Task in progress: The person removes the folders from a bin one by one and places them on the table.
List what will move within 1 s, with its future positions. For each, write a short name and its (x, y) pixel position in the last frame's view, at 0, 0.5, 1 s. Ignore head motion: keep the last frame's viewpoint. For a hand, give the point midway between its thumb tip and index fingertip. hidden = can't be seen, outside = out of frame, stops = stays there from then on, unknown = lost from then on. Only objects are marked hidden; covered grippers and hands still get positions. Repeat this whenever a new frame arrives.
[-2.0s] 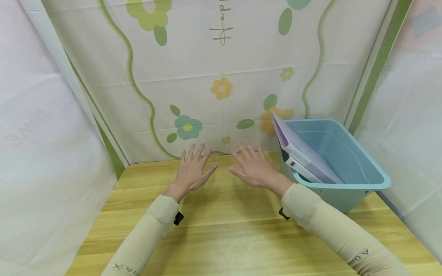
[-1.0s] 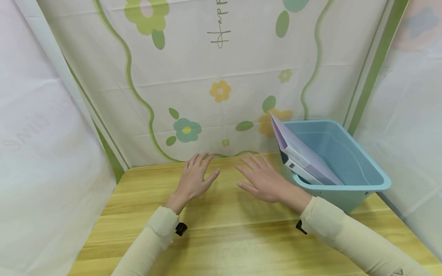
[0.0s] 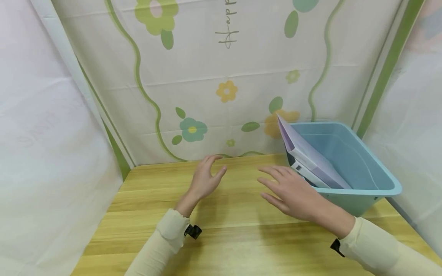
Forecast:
left hand: (225, 163) (232, 158) (245, 154)
right hand: (260, 190) (276, 188) (301, 183)

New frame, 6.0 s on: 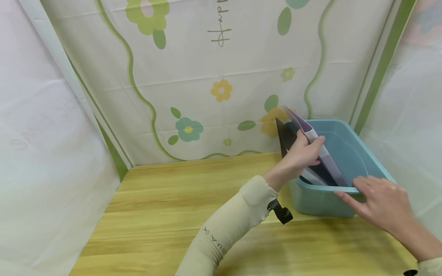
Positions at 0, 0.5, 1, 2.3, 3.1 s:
purple folder: (325, 156) (326, 156) (326, 158) (321, 150) (316, 146)
left hand: (319, 132) (322, 135) (314, 136) (310, 138) (299, 132)

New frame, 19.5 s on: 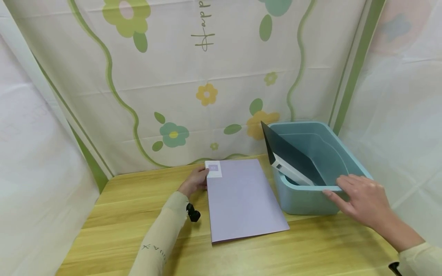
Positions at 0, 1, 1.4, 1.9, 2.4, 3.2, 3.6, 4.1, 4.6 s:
left hand: (209, 170) (207, 176) (206, 177) (208, 175) (214, 173) (224, 173) (228, 172) (236, 172) (243, 172)

